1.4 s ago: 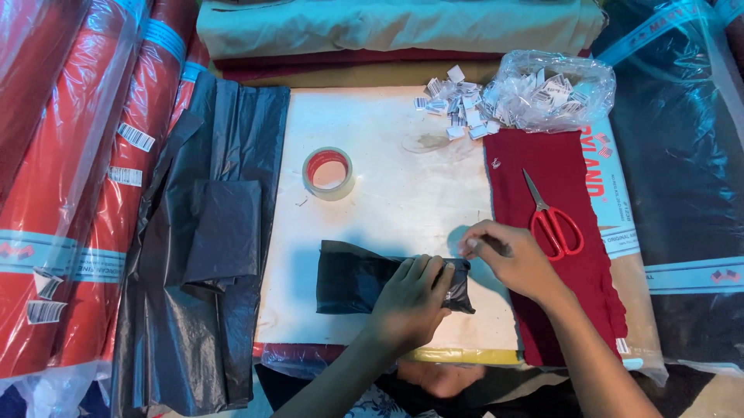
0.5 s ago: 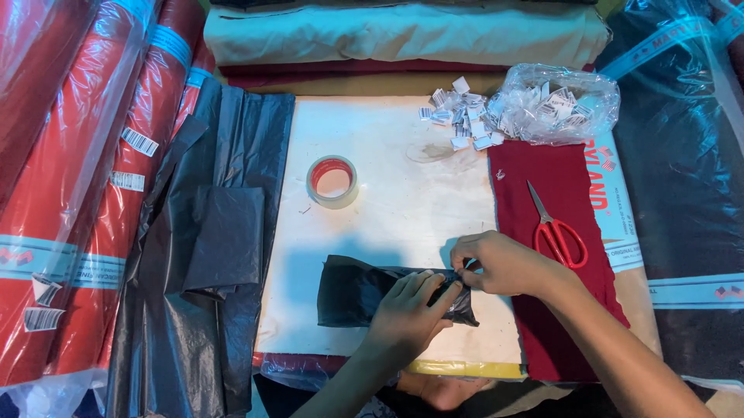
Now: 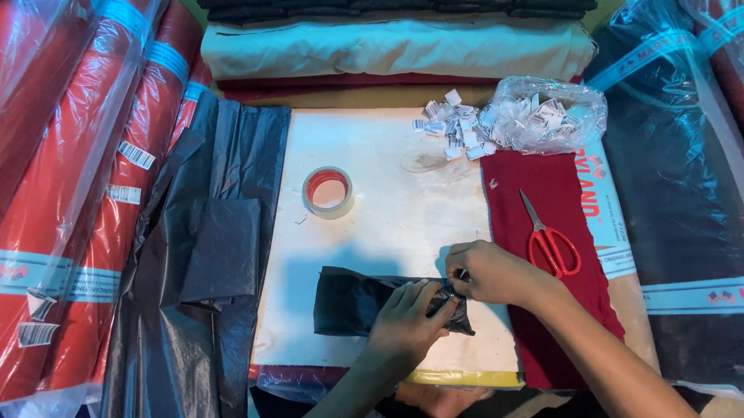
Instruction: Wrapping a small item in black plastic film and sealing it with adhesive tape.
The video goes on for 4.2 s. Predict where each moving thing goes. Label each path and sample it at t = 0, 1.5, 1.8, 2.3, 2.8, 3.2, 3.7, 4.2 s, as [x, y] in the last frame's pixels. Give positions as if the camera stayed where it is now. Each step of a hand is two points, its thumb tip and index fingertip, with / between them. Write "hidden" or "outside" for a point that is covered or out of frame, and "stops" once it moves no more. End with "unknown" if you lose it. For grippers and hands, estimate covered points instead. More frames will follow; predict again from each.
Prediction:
black plastic-wrapped package: [392, 304] [394, 302] [400, 309] [391, 315] [382, 316] [387, 314] stops
left hand: [446, 334]/[454, 300] [443, 294]/[447, 278] [403, 292]/[403, 291] [377, 289]/[379, 287] [368, 289]/[379, 286] [372, 299]/[378, 294] [356, 309]/[365, 294] [308, 296]/[309, 302]
right hand: [457, 283]/[461, 285] [458, 300]/[451, 278] [459, 301]/[452, 279] [437, 295]/[433, 272] [421, 295]/[409, 281] [419, 299]/[410, 286] [423, 314]/[412, 290] [423, 310]/[410, 290]

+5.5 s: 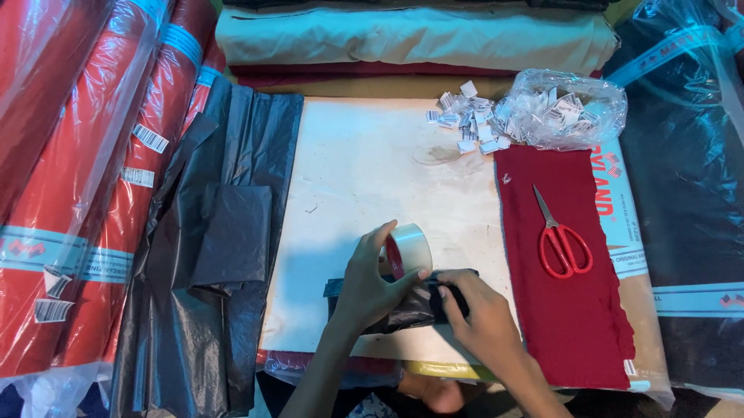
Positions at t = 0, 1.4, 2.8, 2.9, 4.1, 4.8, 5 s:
roll of clear tape: [407, 252] [408, 232] [411, 233] stops
red-handled scissors: [557, 235] [557, 235] [557, 235] [557, 235] [473, 222] stops
left hand: [426, 272]/[397, 222] [421, 236]/[404, 189] [422, 231]/[418, 194] [422, 232]/[417, 194] [416, 226]/[416, 199] stops
right hand: [444, 291]/[440, 280] [423, 205]/[424, 203] [439, 204]/[442, 173] [460, 206]/[462, 178] [468, 248]/[452, 207] [473, 242]/[455, 208] [471, 243]/[460, 208]

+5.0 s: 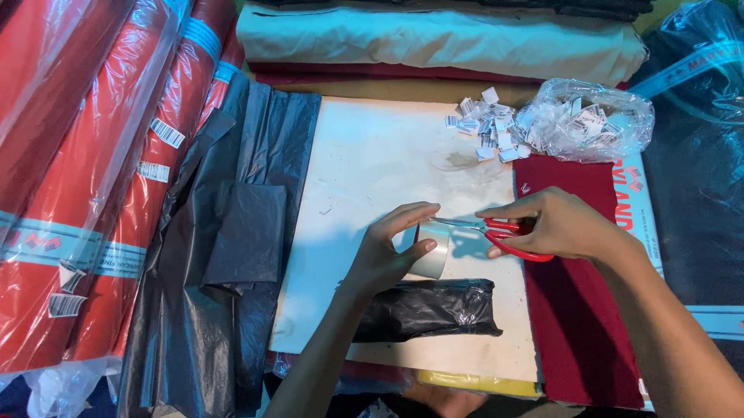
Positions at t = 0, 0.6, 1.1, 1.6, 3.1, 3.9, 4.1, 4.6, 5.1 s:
roll of clear tape: [429, 250] [432, 249] [401, 229] [376, 212] stops
red-handled scissors: [494, 232] [583, 250] stops
left hand: [434, 241]/[437, 208] [436, 242]/[424, 192] [401, 220]/[408, 169] [429, 245]/[422, 209] [433, 346]/[443, 308] [436, 341]/[443, 292] [436, 342]/[447, 302] [434, 342]/[445, 303] [445, 341]/[444, 311]
right hand: [490, 256]/[479, 220] [578, 263]/[592, 240] [575, 274]/[591, 244] [514, 282]/[509, 268] [455, 277]/[454, 283] [450, 280]/[450, 288] [450, 283]/[449, 288] [449, 287]/[445, 275] [452, 304]/[448, 287]

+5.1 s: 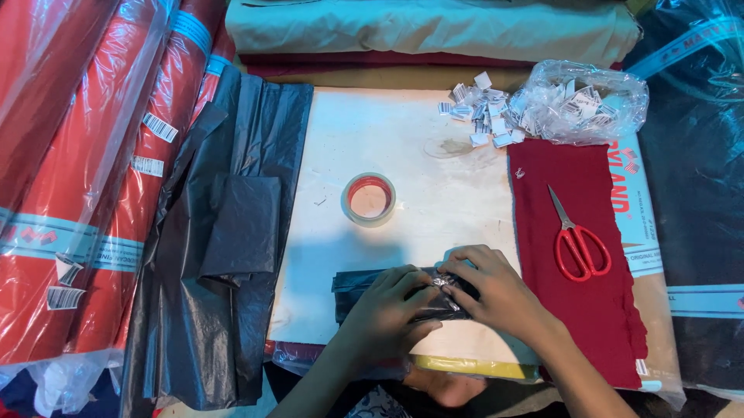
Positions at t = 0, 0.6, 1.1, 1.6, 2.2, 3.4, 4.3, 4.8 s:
black plastic-wrapped package: [410, 295] [418, 294] [416, 295] [411, 281] [407, 287] [460, 291] [454, 299] [452, 299]
left hand: [438, 322]/[437, 294] [408, 288]/[406, 270] [402, 316]/[396, 295] [367, 314]/[363, 295] [388, 298]/[394, 292] [443, 260]/[442, 257] [453, 236]/[443, 235] [459, 245]/[439, 216]
right hand: [446, 288]/[441, 271] [472, 285]/[465, 256] [476, 285]/[465, 262] [469, 304]/[472, 289] [441, 290]/[432, 284] [474, 270]/[479, 279] [467, 267]/[469, 261] [463, 268]/[469, 260]

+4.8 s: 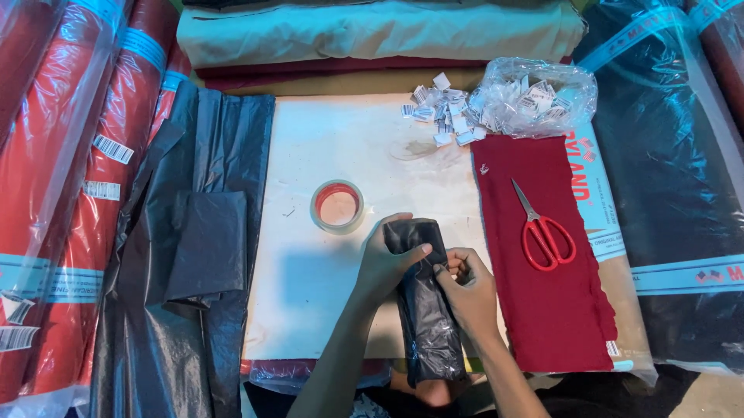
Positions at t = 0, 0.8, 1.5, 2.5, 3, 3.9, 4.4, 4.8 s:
left hand: [430, 245]/[409, 218] [413, 235]/[417, 228] [415, 239]/[422, 241] [426, 246]/[416, 244] [422, 238]/[413, 253] [406, 260]/[401, 258] [410, 261]/[409, 260] [416, 266]/[418, 265]
right hand: [437, 268]/[442, 259] [441, 272]/[435, 266] [445, 275]/[428, 264] [432, 269]/[439, 269] [448, 270]/[441, 262] [446, 269]/[445, 265] [445, 269]/[435, 263] [442, 270]/[433, 260]

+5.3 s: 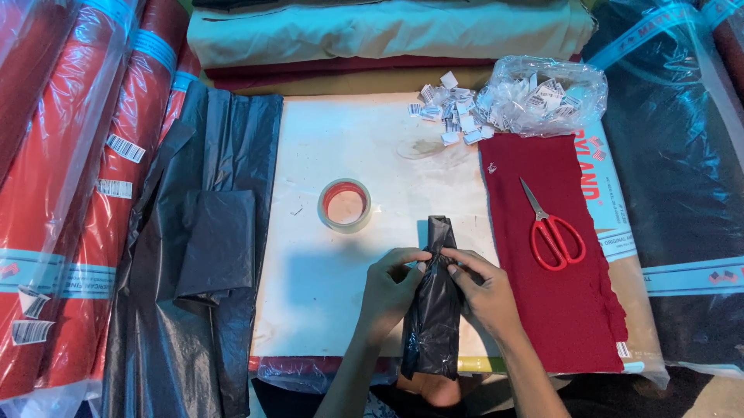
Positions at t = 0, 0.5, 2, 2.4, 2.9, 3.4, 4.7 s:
black plastic-wrapped package: [434, 300] [434, 303] [433, 313] [434, 310] [432, 304] [431, 305] [430, 318]
left hand: [418, 260]/[430, 253] [424, 267]/[424, 263] [422, 276]/[428, 251] [419, 273]/[430, 252] [424, 269]/[423, 251] stops
right hand: [448, 267]/[439, 250] [451, 272]/[433, 267] [455, 284]/[438, 264] [469, 253]/[437, 209] [444, 234]/[437, 237] [445, 232]/[429, 227] [458, 273]/[450, 269]

